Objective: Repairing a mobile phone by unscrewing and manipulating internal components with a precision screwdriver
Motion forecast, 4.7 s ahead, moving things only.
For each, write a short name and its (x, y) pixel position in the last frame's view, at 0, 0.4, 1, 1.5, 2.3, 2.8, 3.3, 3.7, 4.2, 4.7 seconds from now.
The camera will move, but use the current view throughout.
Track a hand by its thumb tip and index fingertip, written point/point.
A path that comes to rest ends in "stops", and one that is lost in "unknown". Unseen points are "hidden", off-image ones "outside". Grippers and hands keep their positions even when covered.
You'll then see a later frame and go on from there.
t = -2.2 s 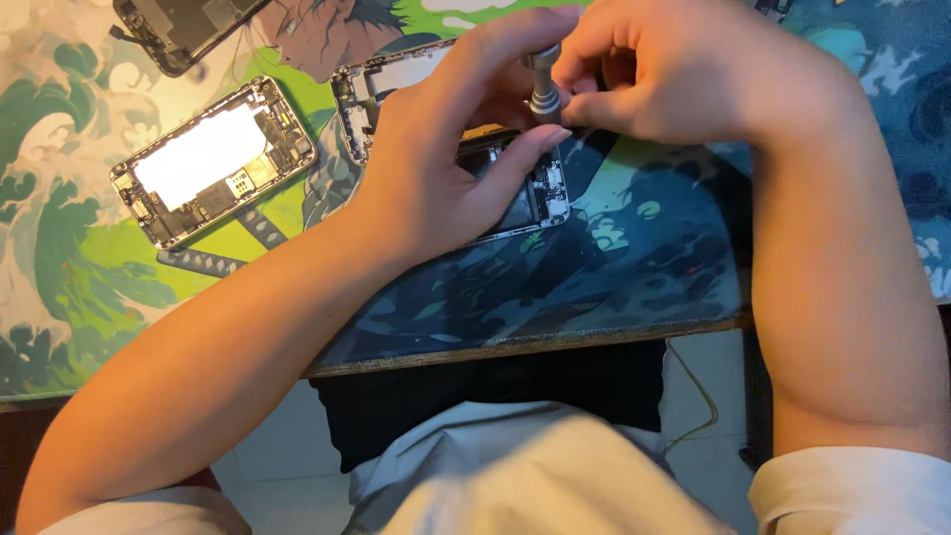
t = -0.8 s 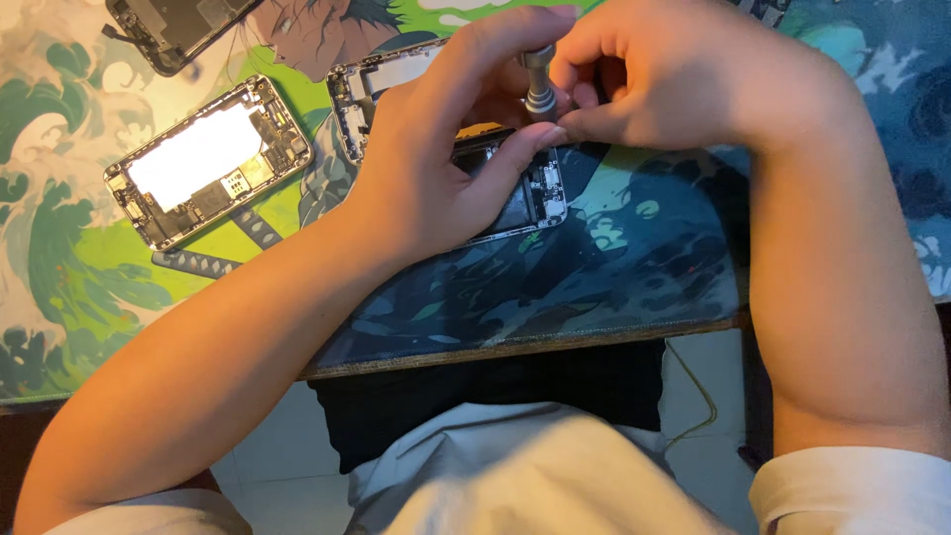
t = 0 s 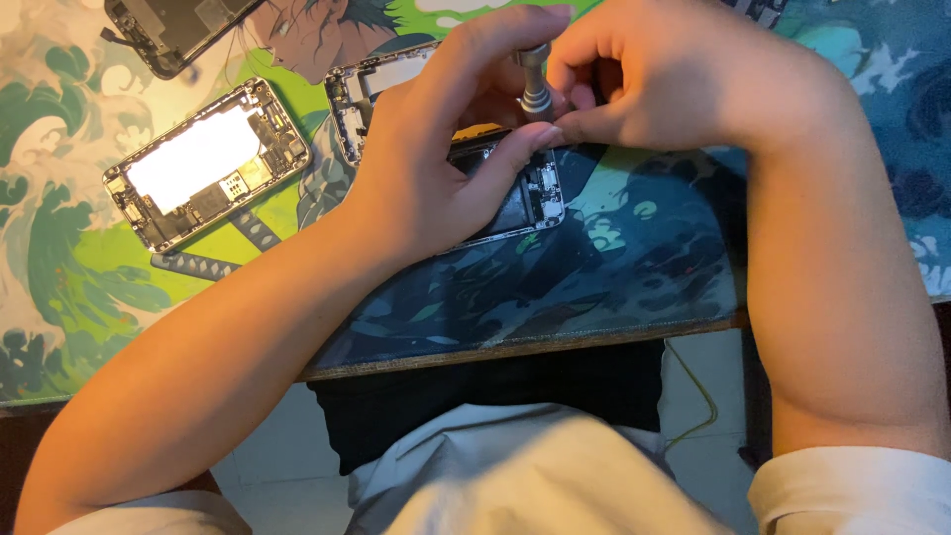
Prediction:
silver precision screwdriver: (536, 97) (537, 93) (456, 32) (438, 23) (430, 29) (543, 125) (548, 134) (550, 145) (553, 159) (550, 143)
left hand: (542, 120)/(545, 28) (544, 117)/(544, 24) (486, 65)/outside (475, 61)/outside (470, 69)/outside (550, 153)/(554, 60) (554, 159)/(567, 76) (496, 189)/(591, 165) (534, 176)/(594, 128) (555, 169)/(579, 104)
right hand: (548, 135)/(584, 128) (553, 132)/(591, 126) (534, 121)/(534, 104) (537, 107)/(522, 85) (538, 94)/(528, 68) (568, 119)/(581, 121) (571, 129)/(575, 129) (567, 138)/(623, 121) (587, 128)/(598, 130) (591, 126)/(616, 111)

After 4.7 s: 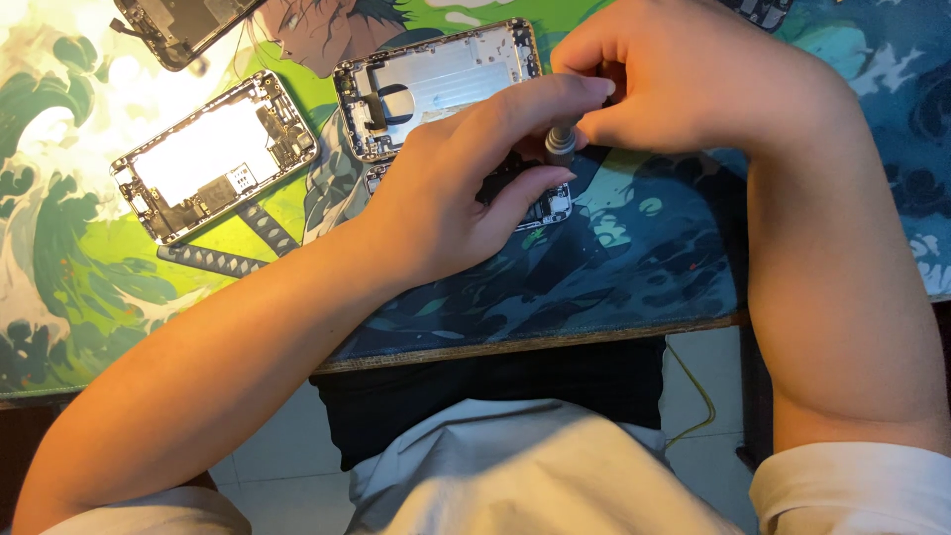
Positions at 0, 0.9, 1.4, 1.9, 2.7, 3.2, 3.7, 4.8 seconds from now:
silver precision screwdriver: (560, 140) (450, 24) (438, 25) (435, 29) (561, 128) (562, 126) hidden (574, 153)
left hand: (564, 166)/(591, 101) (492, 82)/outside (484, 76)/outside (479, 79)/outside (567, 161)/(579, 77) (567, 158)/(579, 71) (497, 206)/(629, 170) (572, 174)/(606, 112)
right hand: (599, 124)/(623, 109) (549, 101)/(548, 89) (544, 109)/(529, 81) (535, 97)/(519, 71) (579, 117)/(577, 118) (582, 124)/(580, 123) (593, 133)/(585, 138) (593, 125)/(599, 134)

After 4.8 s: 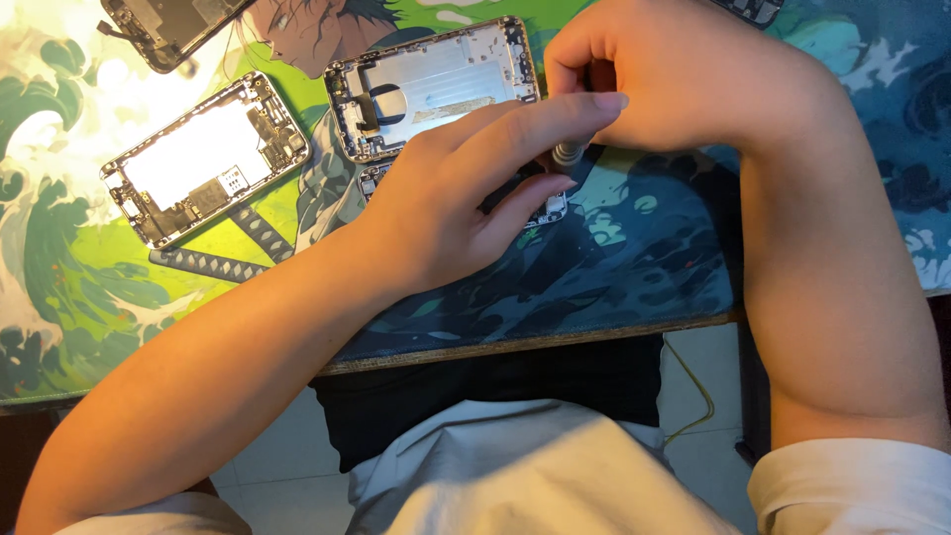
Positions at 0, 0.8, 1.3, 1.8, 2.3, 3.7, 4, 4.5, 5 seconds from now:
silver precision screwdriver: (566, 152) (556, 129) (556, 126) (527, 97) (429, 14) (413, 17) (407, 15) (541, 95) (549, 108)
left hand: (565, 173)/(597, 111) (562, 165)/(576, 80) (562, 162)/(577, 73) (546, 141)/(520, 29) (474, 57)/outside (466, 57)/outside (458, 55)/outside (553, 125)/(549, 34) (512, 149)/(618, 123)
right hand: (586, 124)/(592, 132) (572, 127)/(565, 125) (569, 126)/(562, 126) (565, 115)/(560, 108) (530, 102)/(530, 83) (526, 91)/(522, 71) (533, 74)/(537, 56) (568, 120)/(573, 117) (575, 130)/(582, 118)

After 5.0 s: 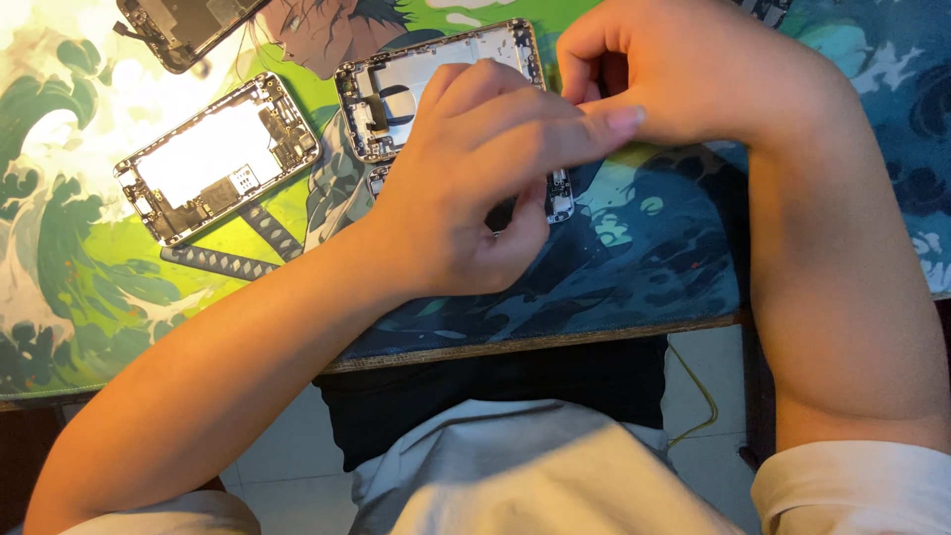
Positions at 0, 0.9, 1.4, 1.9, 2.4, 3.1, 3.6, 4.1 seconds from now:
silver precision screwdriver: (558, 110) (570, 133) (546, 95) (512, 70) (544, 92) (442, 13) (437, 11) (437, 19)
left hand: (520, 150)/(626, 124) (559, 149)/(603, 95) (557, 130)/(550, 31) (536, 116)/(492, 13) (555, 132)/(547, 29) (482, 64)/outside (484, 64)/outside (483, 65)/outside
right hand: (582, 132)/(589, 120) (599, 116)/(618, 115) (567, 117)/(575, 113) (560, 110)/(572, 108) (567, 121)/(577, 121) (561, 81)/(557, 63) (548, 99)/(549, 79) (532, 92)/(537, 84)

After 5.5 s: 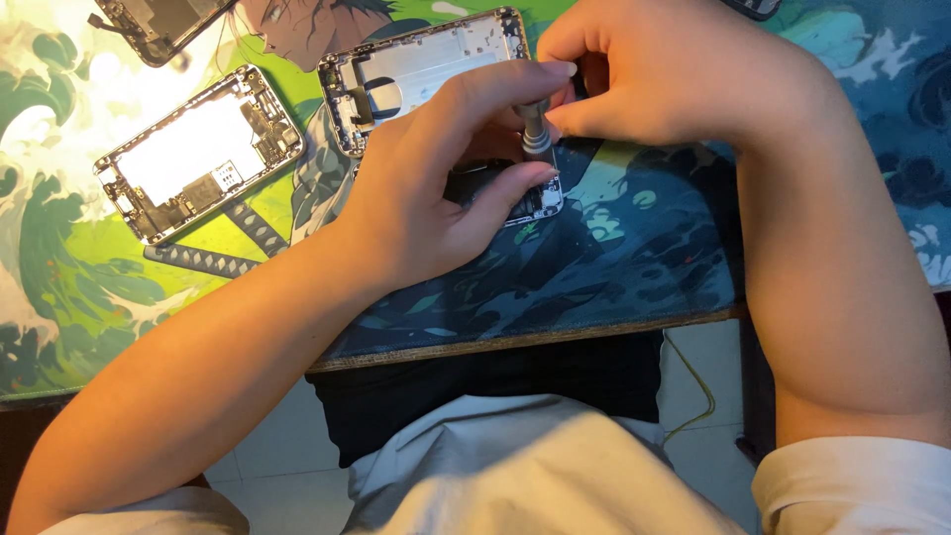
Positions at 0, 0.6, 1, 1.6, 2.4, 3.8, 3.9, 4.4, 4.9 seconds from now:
silver precision screwdriver: (535, 137) (542, 154) (547, 166) (543, 153) (524, 126) (515, 113) (513, 110) (448, 38) (420, 21)
left hand: (548, 164)/(548, 73) (483, 206)/(584, 168) (543, 189)/(574, 132) (545, 179)/(562, 107) (536, 171)/(522, 56) (528, 162)/(518, 45) (526, 158)/(516, 40) (486, 100)/outside (470, 79)/outside
right hand: (557, 116)/(575, 121) (579, 122)/(574, 131) (558, 121)/(566, 130) (555, 133)/(578, 137) (550, 108)/(546, 108) (550, 113)/(561, 122) (549, 113)/(558, 121) (523, 140)/(527, 124) (522, 104)/(505, 90)

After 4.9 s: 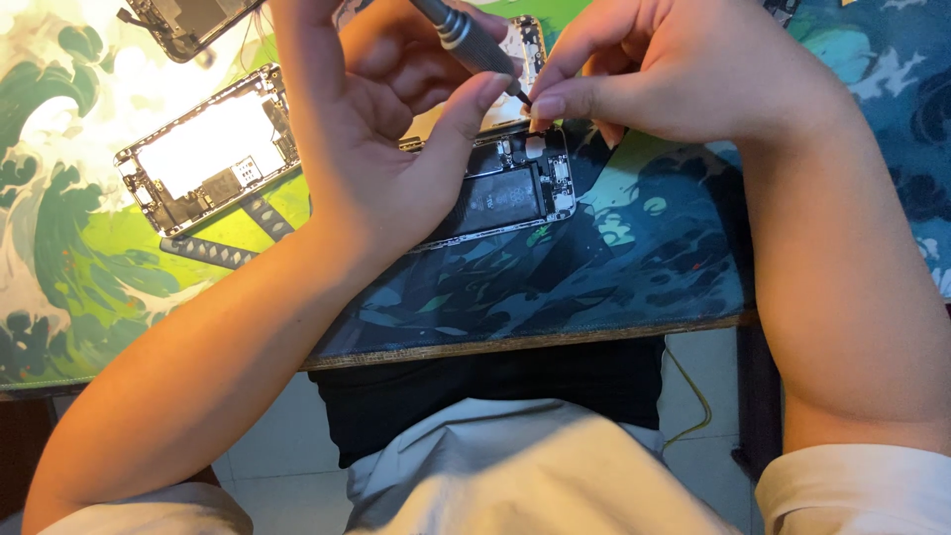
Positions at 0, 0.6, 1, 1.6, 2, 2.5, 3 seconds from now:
silver precision screwdriver: (455, 28) (456, 34) (551, 145) (570, 174) (572, 180) (575, 188) (578, 196)
left hand: (496, 85)/outside (496, 86)/outside (559, 169)/(564, 83) (568, 206)/(591, 127) (514, 221)/(613, 197) (569, 219)/(621, 174) (577, 206)/(619, 162)
right hand: (542, 111)/(525, 97) (543, 115)/(534, 96) (574, 115)/(588, 106) (577, 142)/(587, 139) (579, 143)/(593, 145) (568, 143)/(588, 144) (569, 149)/(579, 147)

